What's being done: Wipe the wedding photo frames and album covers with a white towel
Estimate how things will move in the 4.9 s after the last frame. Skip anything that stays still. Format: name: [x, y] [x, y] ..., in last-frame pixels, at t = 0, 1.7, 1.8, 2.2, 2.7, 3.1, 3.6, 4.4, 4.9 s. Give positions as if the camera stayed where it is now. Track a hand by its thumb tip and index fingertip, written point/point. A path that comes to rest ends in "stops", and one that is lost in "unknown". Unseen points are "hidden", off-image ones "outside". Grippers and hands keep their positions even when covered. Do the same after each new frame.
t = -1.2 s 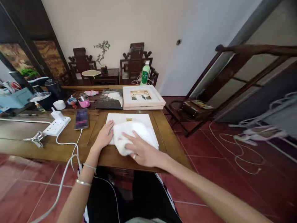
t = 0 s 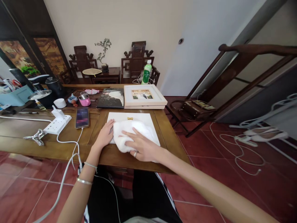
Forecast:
white towel: [131, 135] [134, 116] [143, 117] [154, 141] [148, 117] [158, 146] [147, 114] [153, 120] [154, 125]
right hand: [132, 152]/[124, 150] [131, 112]/[127, 116] [141, 115]/[136, 117] [161, 153]/[153, 151] [147, 121]/[144, 124] [163, 161]/[156, 162] [146, 113]/[144, 116] [155, 118]/[152, 119] [156, 123]/[153, 123]

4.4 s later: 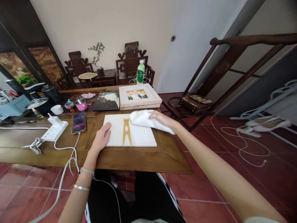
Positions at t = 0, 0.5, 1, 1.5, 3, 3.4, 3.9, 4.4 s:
white towel: [148, 120] [150, 125] [148, 123] [135, 133] [129, 119] [127, 138] [129, 120] [124, 139]
left hand: [111, 130]/[113, 125] [111, 131]/[113, 126] [111, 131]/[113, 126] [111, 131]/[114, 125] [111, 130]/[113, 125] [110, 131]/[114, 125] [110, 130]/[114, 125] [106, 126]/[109, 120]
right hand: [150, 118]/[148, 119] [152, 123]/[149, 123] [148, 121]/[144, 121] [134, 145]/[129, 149] [122, 121]/[119, 121] [122, 154]/[118, 154] [122, 123]/[120, 124] [125, 152]/[124, 159]

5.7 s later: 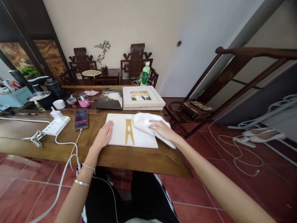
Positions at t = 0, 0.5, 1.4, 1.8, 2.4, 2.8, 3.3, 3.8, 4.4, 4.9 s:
white towel: [151, 125] [148, 120] [156, 138] [147, 116] [154, 138] [141, 118] [136, 142] [132, 117] [129, 136] [130, 121]
right hand: [151, 126]/[152, 130] [149, 119]/[149, 121] [158, 139]/[154, 138] [147, 113]/[147, 114] [156, 138]/[151, 137] [137, 113]/[135, 115] [138, 150]/[140, 156] [127, 113]/[125, 117] [133, 144]/[133, 149] [120, 127]/[117, 127]

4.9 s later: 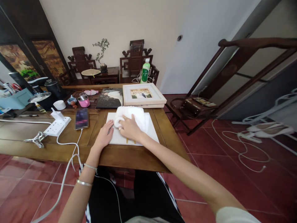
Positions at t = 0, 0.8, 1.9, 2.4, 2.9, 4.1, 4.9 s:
white towel: [131, 120] [134, 117] [118, 114] [150, 118] [154, 134] [145, 116] [135, 132]
right hand: [120, 126]/[118, 126] [122, 119]/[121, 119] [113, 112]/[112, 116] [152, 115]/[154, 117] [158, 134]/[164, 139] [141, 114]/[141, 119] [138, 129]/[137, 132]

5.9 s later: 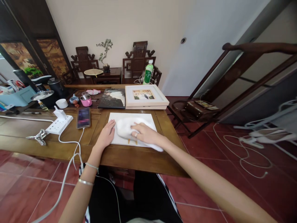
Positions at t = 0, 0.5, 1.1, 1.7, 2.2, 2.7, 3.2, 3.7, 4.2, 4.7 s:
white towel: [135, 130] [132, 128] [136, 118] [128, 117] [122, 115] [148, 118] [156, 134] [155, 129] [152, 124] [134, 135]
right hand: [132, 132]/[133, 137] [121, 138]/[120, 138] [127, 118]/[127, 122] unknown

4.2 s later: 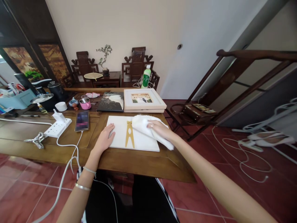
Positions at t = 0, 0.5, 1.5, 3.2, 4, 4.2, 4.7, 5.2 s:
white towel: [149, 128] [132, 138] [151, 134] [188, 130] [156, 142] stops
white wedding photo panel with gold stand: [131, 133] [131, 133] [131, 132] [144, 137] [112, 92] [111, 92] [118, 88] [116, 86]
left hand: [115, 132]/[116, 127] [114, 133]/[117, 126] [107, 129]/[109, 127] [127, 147]/[127, 140] [112, 98]/[108, 93] [115, 99]/[111, 94] [111, 109]/[108, 109] [108, 109]/[107, 111]
right hand: [149, 126]/[147, 129] [130, 149]/[128, 153] [151, 139]/[157, 144] [181, 116]/[183, 114] [123, 103]/[112, 96] [124, 100]/[115, 95] [134, 97]/[122, 90] [132, 94]/[121, 89]

